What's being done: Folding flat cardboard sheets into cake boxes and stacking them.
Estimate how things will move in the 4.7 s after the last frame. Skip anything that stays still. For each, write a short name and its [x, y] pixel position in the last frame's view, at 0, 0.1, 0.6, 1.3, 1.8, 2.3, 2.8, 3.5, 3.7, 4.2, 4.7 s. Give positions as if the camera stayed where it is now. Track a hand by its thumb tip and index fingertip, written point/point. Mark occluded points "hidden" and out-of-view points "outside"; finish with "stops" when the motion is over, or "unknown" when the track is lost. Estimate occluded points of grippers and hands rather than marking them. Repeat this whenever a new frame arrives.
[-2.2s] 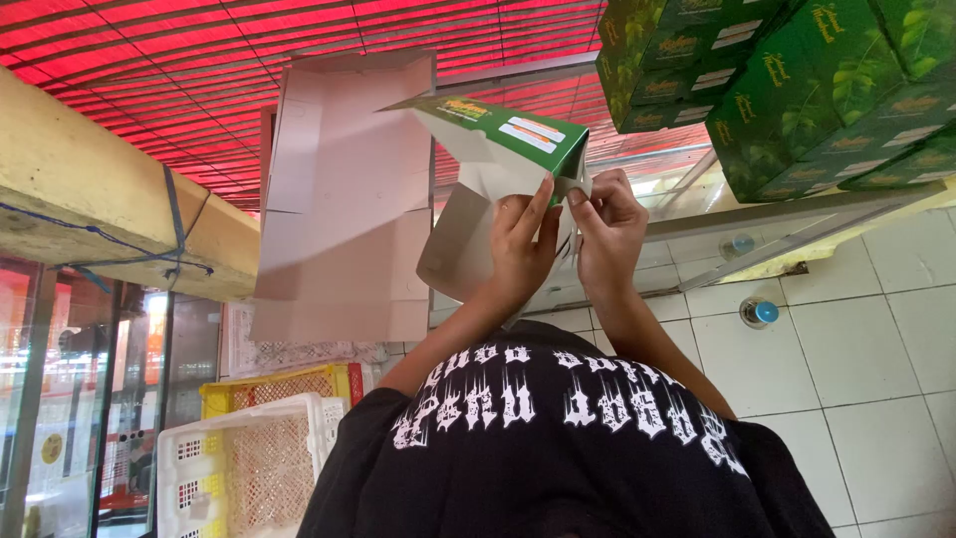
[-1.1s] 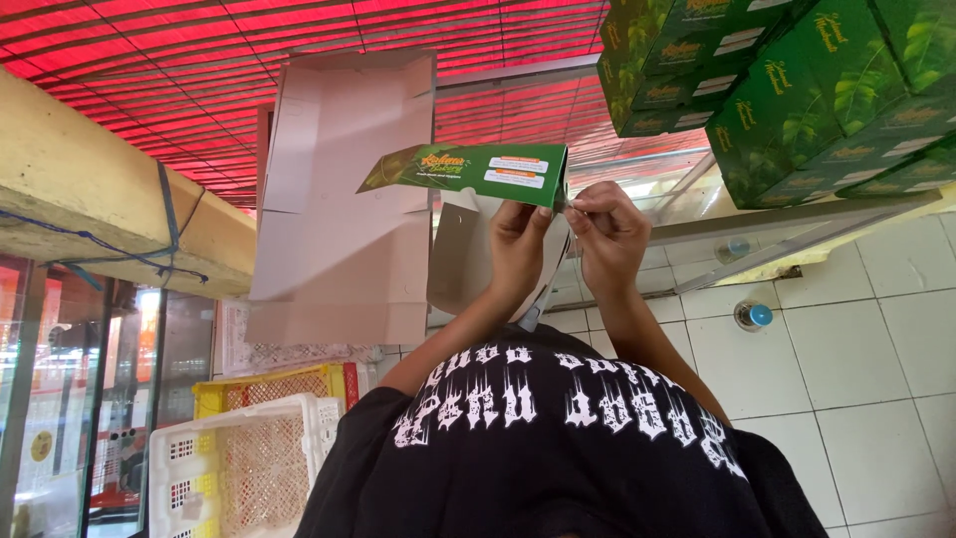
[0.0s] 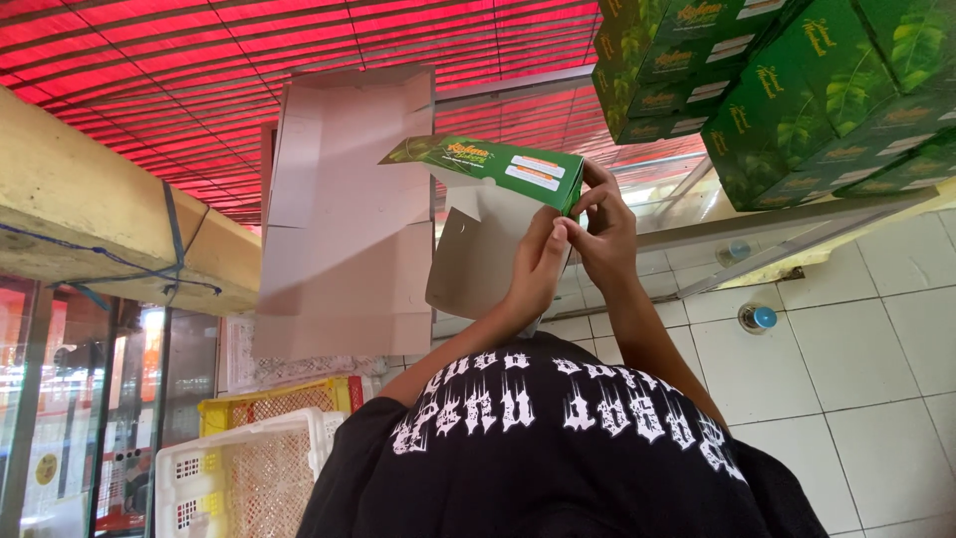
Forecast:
green cardboard cake box: [493, 206] [495, 208] [527, 223] [539, 236] [568, 241] [562, 228] [560, 224] [573, 218] [576, 220] [581, 221] [583, 224]
left hand: [559, 228]/[570, 203] [560, 230]/[573, 205] [443, 185]/[391, 158] [456, 204]/[454, 187] [505, 231]/[505, 212] [476, 216]/[478, 209] [498, 215]/[497, 212] [528, 226]/[527, 221] [532, 228]/[531, 223] [529, 218]/[528, 214] [526, 221]/[526, 218]
right hand: [557, 219]/[576, 211] [557, 220]/[575, 213] [620, 210]/[632, 204] [633, 211]/[637, 215] [536, 250]/[527, 264] [554, 247]/[571, 259] [557, 219]/[568, 206] [542, 234]/[556, 211] [540, 234]/[555, 209] [545, 224]/[549, 213] [544, 221]/[545, 214]

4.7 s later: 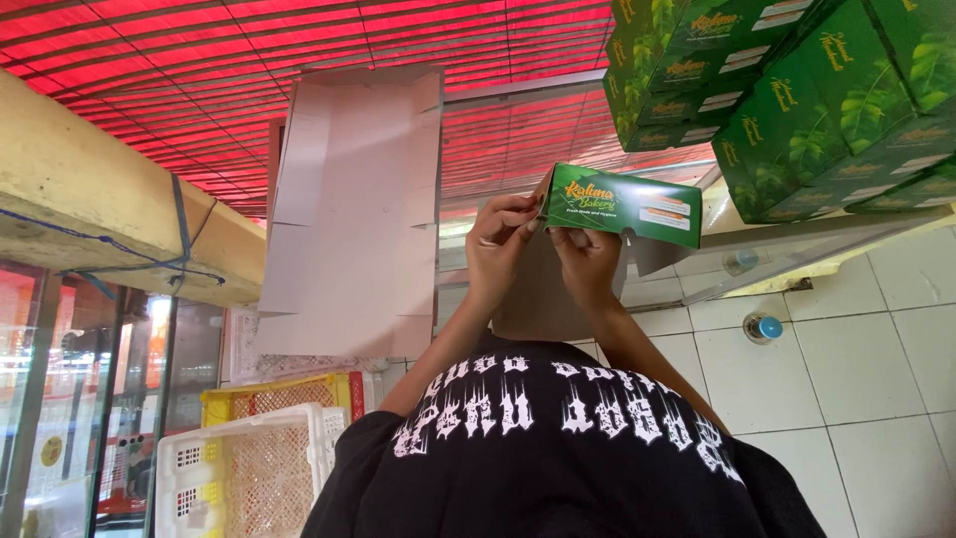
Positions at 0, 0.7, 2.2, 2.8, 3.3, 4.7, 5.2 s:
green cardboard cake box: [592, 227] [591, 228] [602, 240] [599, 246] [602, 234] [599, 261] [604, 250]
left hand: [534, 222]/[535, 220] [538, 227]/[543, 219] [521, 235]/[491, 192] [512, 249]/[520, 226] [514, 252]/[527, 221] [514, 238]/[510, 244] [519, 243]/[513, 246]
right hand: [552, 223]/[554, 216] [551, 222]/[553, 220] [568, 226]/[568, 221] [521, 227]/[533, 214] [529, 216]/[539, 221] [528, 235]/[539, 241] [548, 226]/[552, 220]

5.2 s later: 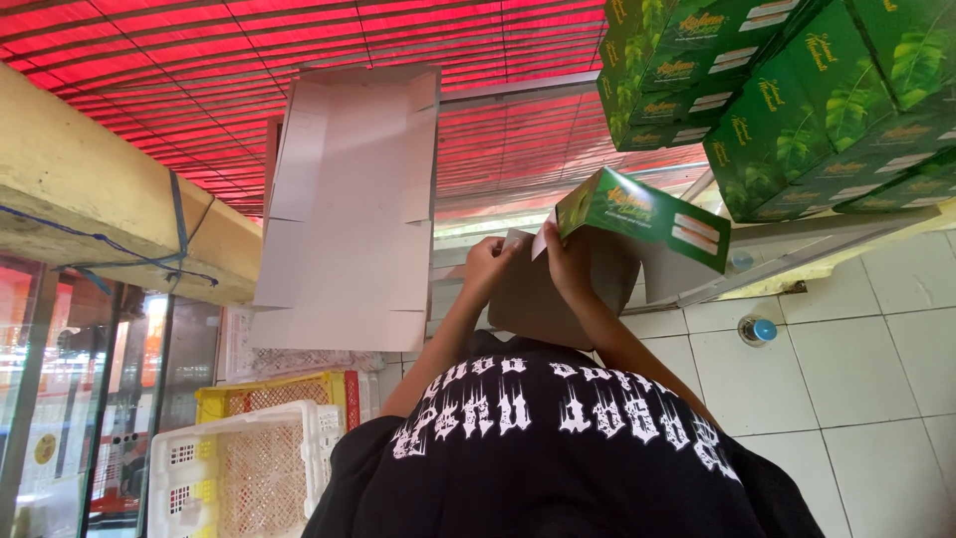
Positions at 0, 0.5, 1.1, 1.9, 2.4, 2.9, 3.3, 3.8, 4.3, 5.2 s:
green cardboard cake box: [603, 251] [606, 251] [603, 236] [601, 246] [593, 239] [594, 237] [596, 236] [598, 234] [604, 227] [584, 212]
right hand: [547, 227]/[552, 221] [545, 245]/[555, 224] [558, 219]/[557, 205] [539, 241]/[549, 230] [526, 247]/[529, 237] [527, 244]/[533, 234] [525, 241]/[532, 228] [526, 243]/[533, 228] [527, 242]/[533, 229] [528, 254]/[530, 243]

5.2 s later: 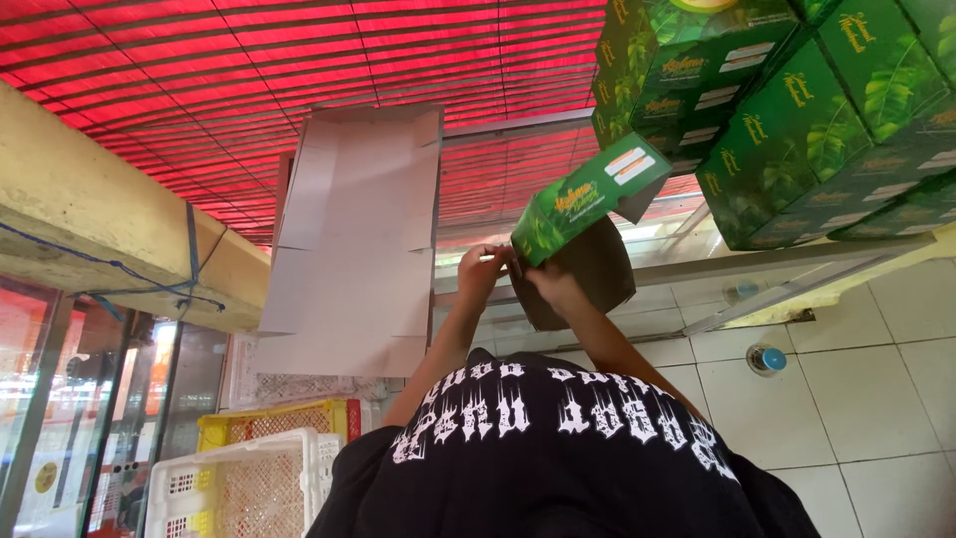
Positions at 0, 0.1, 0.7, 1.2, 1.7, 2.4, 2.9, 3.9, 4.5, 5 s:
green cardboard cake box: [581, 230] [579, 228] [572, 233] [573, 241] [576, 245] [572, 248] [575, 248] [572, 235] stops
left hand: [505, 247]/[508, 253] [506, 248]/[503, 249] [496, 250]/[491, 253] [496, 244]/[496, 247] [503, 249]/[501, 245] [503, 254]/[503, 247] [503, 257]/[503, 248] [502, 258]/[502, 240] [497, 257]/[499, 240] [505, 259]/[502, 227]
right hand: [528, 272]/[530, 261] [528, 265]/[524, 251] [516, 249]/[509, 249] [512, 243]/[513, 244] [517, 244]/[515, 244] [516, 239]/[514, 239] [516, 245]/[514, 245] [519, 251]/[511, 247] [612, 221]/[636, 205] [610, 229]/[626, 206]

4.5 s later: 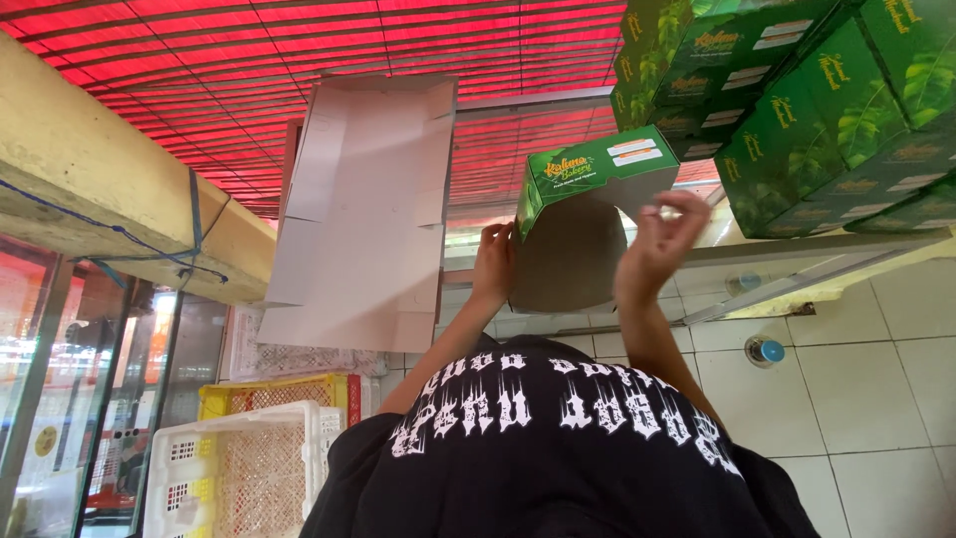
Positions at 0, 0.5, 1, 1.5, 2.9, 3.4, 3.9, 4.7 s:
green cardboard cake box: [583, 218] [585, 218] [576, 222] [558, 235] [551, 224] stops
left hand: [509, 242]/[512, 224] [517, 244]/[516, 211] [515, 230]/[512, 221] [494, 228]/[498, 212] [496, 209]/[499, 170] [508, 211]/[497, 221] [506, 204]/[491, 197] [518, 238]/[501, 206]
right hand: [633, 209]/[659, 194] [625, 218]/[643, 195] [620, 214]/[623, 216] [615, 222]/[616, 221] [587, 216]/[604, 176] [630, 225]/[621, 207] [618, 216]/[615, 197] [602, 239]/[604, 216]

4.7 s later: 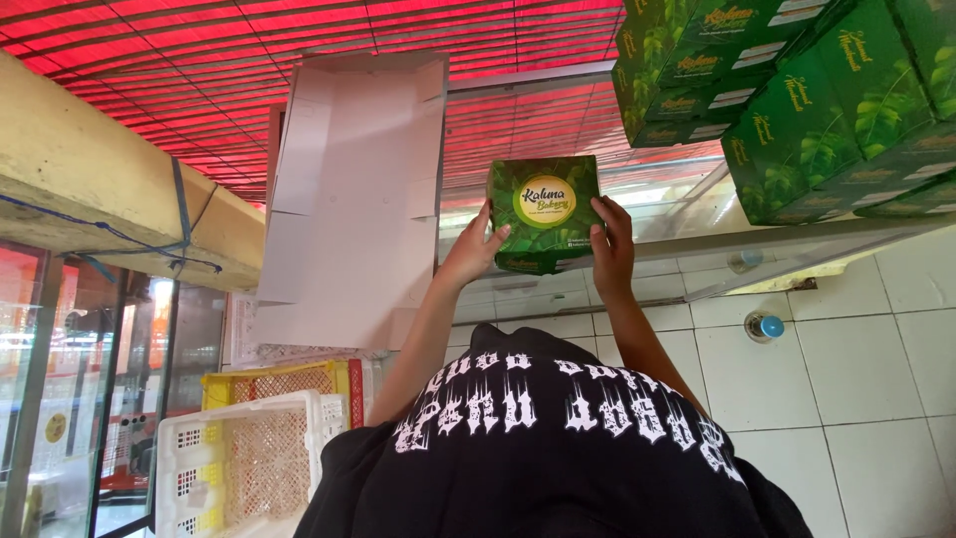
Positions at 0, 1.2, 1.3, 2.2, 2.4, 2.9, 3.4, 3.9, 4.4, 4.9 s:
green cardboard cake box: [544, 212] [532, 211] [533, 209] [533, 212] [532, 213] [531, 212] [542, 213] [529, 213] [530, 216] [531, 231]
left hand: [508, 227]/[491, 194] [590, 207]/[598, 173] [591, 202]/[601, 171] [598, 184]/[583, 186] [599, 186]/[582, 188] [597, 180]/[581, 183] [519, 178]/[492, 149] [493, 205]/[484, 185] [492, 207]/[487, 192] [491, 250]/[474, 219]
right hand: [594, 226]/[595, 203] [592, 228]/[597, 197] [593, 227]/[600, 197] [589, 225]/[597, 219] [588, 226]/[592, 214] [593, 222]/[590, 213] [607, 229]/[610, 212] [591, 216]/[594, 208] [567, 210]/[588, 197] [585, 239]/[587, 230]

